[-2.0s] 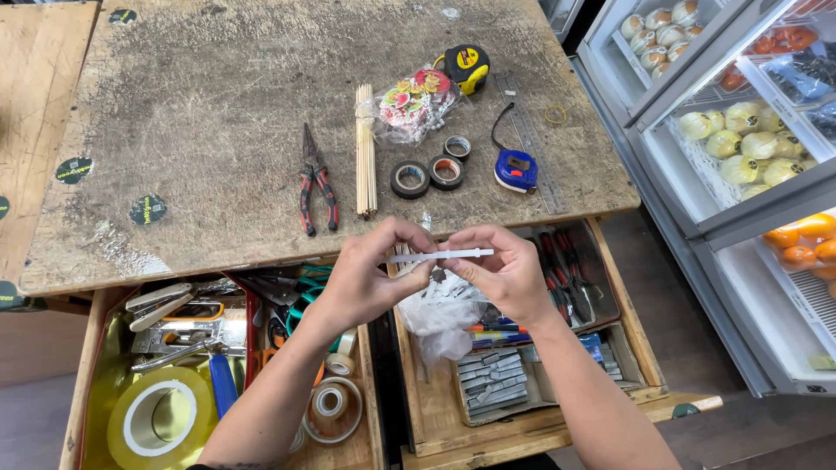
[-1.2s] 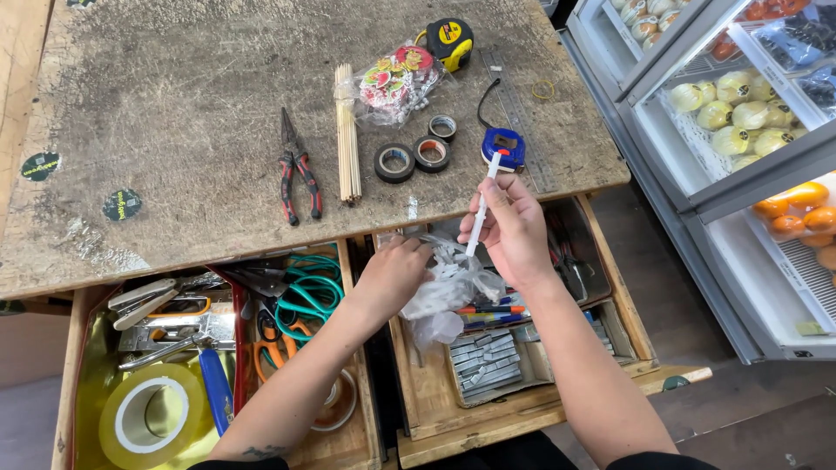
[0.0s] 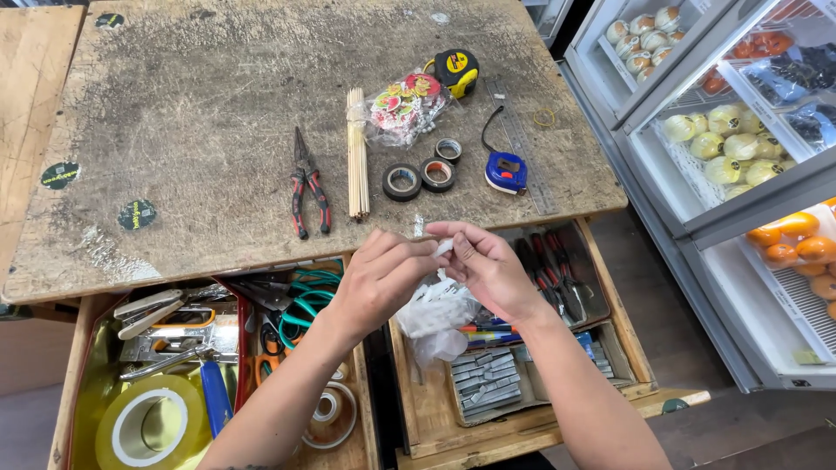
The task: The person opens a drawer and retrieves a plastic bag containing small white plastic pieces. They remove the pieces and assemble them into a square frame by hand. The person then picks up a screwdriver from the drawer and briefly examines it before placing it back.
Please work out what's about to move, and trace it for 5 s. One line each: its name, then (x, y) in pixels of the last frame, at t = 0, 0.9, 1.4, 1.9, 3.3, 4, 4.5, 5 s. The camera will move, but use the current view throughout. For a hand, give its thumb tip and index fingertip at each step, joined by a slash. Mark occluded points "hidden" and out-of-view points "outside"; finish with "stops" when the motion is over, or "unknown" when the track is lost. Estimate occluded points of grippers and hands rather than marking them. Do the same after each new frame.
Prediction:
white plastic linked frame pieces: (443, 248) (441, 248) (451, 249) (453, 261) (446, 245) (448, 231) (438, 242) (433, 242)
small white plastic link: (426, 244) (427, 239) (438, 249) hidden (428, 245) (429, 233) (418, 250) (399, 245)
left hand: (437, 259)/(440, 266) (425, 243)/(434, 222) (438, 252)/(447, 236) (442, 261)/(451, 255) (431, 247)/(440, 227) (428, 247)/(430, 225) (442, 251)/(441, 221) (420, 239)/(428, 226)
right hand: (452, 235)/(430, 228) (447, 252)/(440, 242) (460, 248)/(450, 239) (458, 248)/(441, 251) (451, 245)/(448, 236) (476, 226)/(458, 216) (459, 235)/(441, 230) (445, 254)/(440, 234)

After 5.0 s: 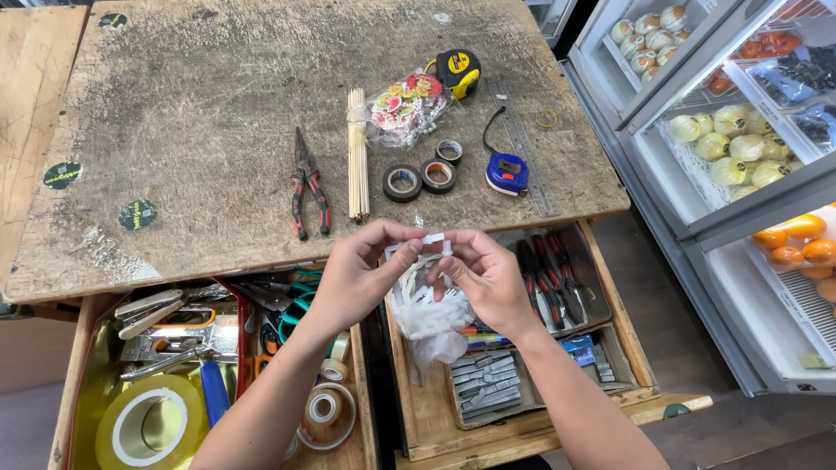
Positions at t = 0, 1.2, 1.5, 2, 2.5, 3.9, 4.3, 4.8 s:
white plastic linked frame pieces: (430, 247) (458, 262) (458, 266) (455, 261) (452, 260) (488, 228) (470, 239) (444, 244)
small white plastic link: (396, 249) hidden hidden hidden hidden (464, 201) (442, 223) hidden
left hand: (417, 244)/(425, 231) (436, 265)/(452, 261) (435, 268)/(450, 261) (425, 268)/(455, 255) (424, 265)/(454, 248) (449, 271)/(455, 254) (431, 301)/(435, 297) (383, 239)/(379, 209)
right hand: (443, 259)/(437, 238) (447, 262)/(462, 256) (446, 270)/(465, 260) (452, 263)/(460, 262) (446, 257)/(453, 256) (527, 202)/(511, 198) (501, 211)/(492, 200) (446, 249)/(446, 237)

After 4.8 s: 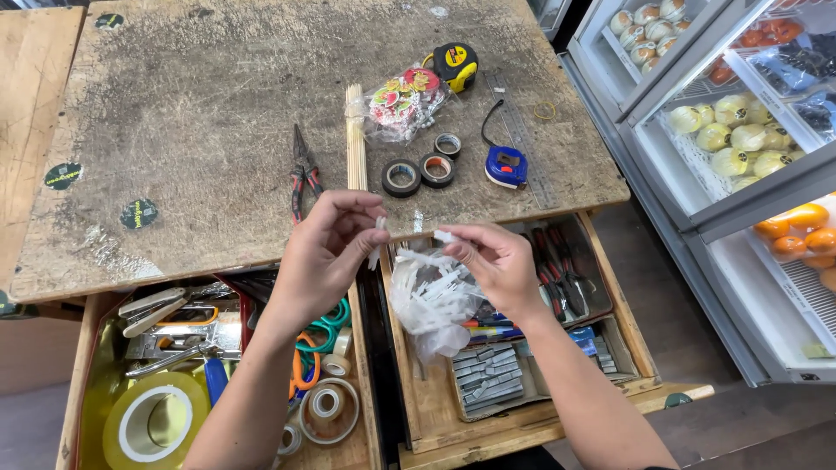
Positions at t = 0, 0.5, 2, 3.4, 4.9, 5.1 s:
white plastic linked frame pieces: (443, 236) (441, 259) (439, 255) (442, 252) stops
small white plastic link: (376, 243) (424, 255) hidden (433, 245) hidden hidden
left hand: (381, 232)/(377, 202) (424, 261)/(424, 245) (428, 250)/(435, 252) (435, 256)/(422, 255) (439, 253)/(436, 252) (438, 255)/(438, 258)
right hand: (444, 241)/(444, 229) (441, 264)/(444, 248) (436, 262)/(443, 246) (445, 264)/(450, 252) stops

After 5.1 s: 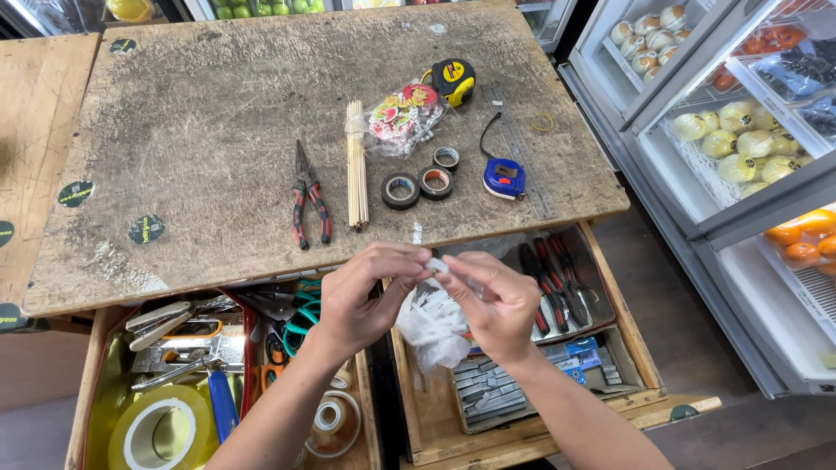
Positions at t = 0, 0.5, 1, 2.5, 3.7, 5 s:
white plastic linked frame pieces: (438, 265) (448, 244) (441, 270) (408, 284) (407, 285) (444, 265)
left hand: (427, 267)/(427, 270) (417, 261)/(418, 242) (436, 277)/(439, 266) (359, 258)/(424, 266) (366, 243)/(428, 264) (434, 305)/(424, 228)
right hand: (438, 275)/(447, 260) (470, 239)/(470, 227) (440, 278)/(451, 269) (418, 280)/(434, 268) (418, 269)/(433, 267) (468, 240)/(460, 223)

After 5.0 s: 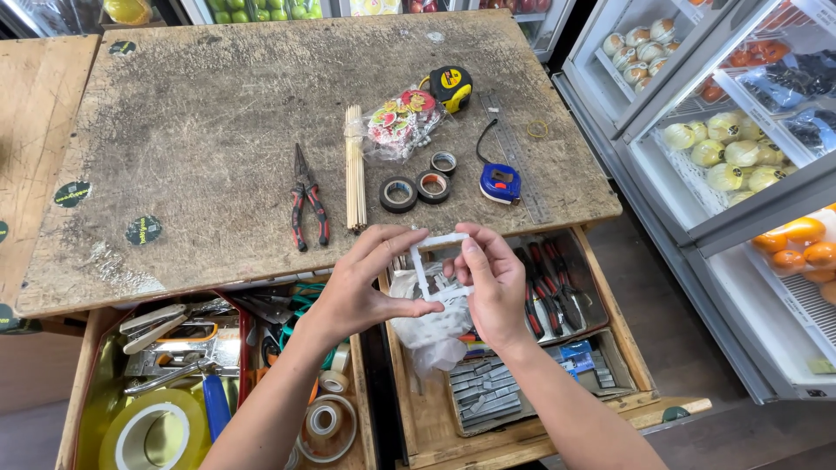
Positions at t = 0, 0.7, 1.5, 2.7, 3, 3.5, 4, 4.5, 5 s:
white plastic linked frame pieces: (443, 268) (427, 259) (423, 270) (432, 266) (430, 279) (430, 277) (423, 275) stops
left hand: (434, 307)/(425, 231) (408, 299)/(398, 219) (401, 305)/(398, 237) (421, 317)/(402, 220) (405, 317)/(409, 236) (407, 315)/(406, 243) (405, 313)/(398, 242) stops
right hand: (467, 243)/(458, 227) (442, 306)/(453, 222) (440, 303)/(448, 229) (460, 252)/(450, 229) (455, 262)/(446, 242) (459, 262)/(451, 240) (436, 317)/(448, 237) (436, 318)/(446, 241) (438, 320)/(447, 246)

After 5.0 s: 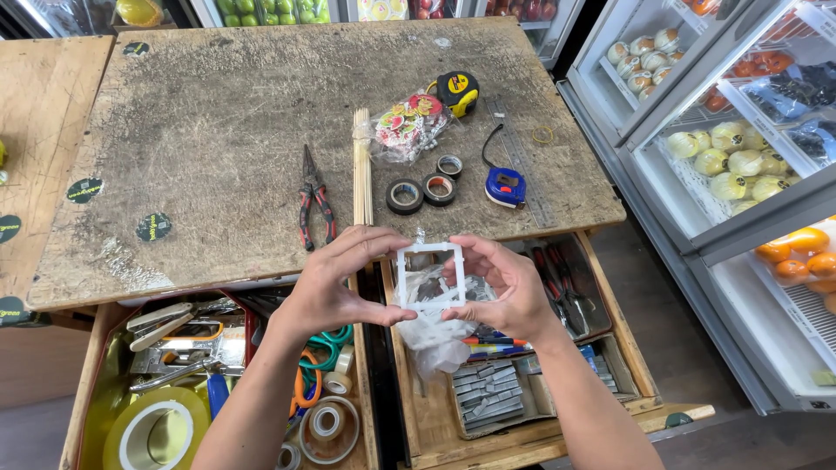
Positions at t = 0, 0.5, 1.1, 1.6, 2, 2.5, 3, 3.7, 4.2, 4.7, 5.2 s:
white plastic linked frame pieces: (431, 275) (434, 254) (440, 263) (438, 263) (431, 265) (432, 264) (432, 255) (426, 254) (429, 246) (445, 256) (455, 259)
left hand: (413, 313)/(408, 243) (415, 287)/(407, 226) (423, 264)/(431, 259) (420, 257)/(429, 254) (421, 254)/(430, 250) (432, 255)/(440, 254) (443, 258)/(429, 256) (435, 260)/(424, 233) (424, 248)/(429, 227) (428, 254)/(439, 238) (441, 264)/(451, 250)
right hand: (445, 319)/(455, 247) (451, 287)/(468, 217) (461, 243)/(455, 230) (452, 254)/(444, 240) (440, 259)/(431, 248) (441, 259)/(422, 252) (429, 278)/(425, 244) (429, 274)/(415, 250) (439, 258)/(432, 265) (474, 234)/(455, 253) (480, 227)/(461, 246)

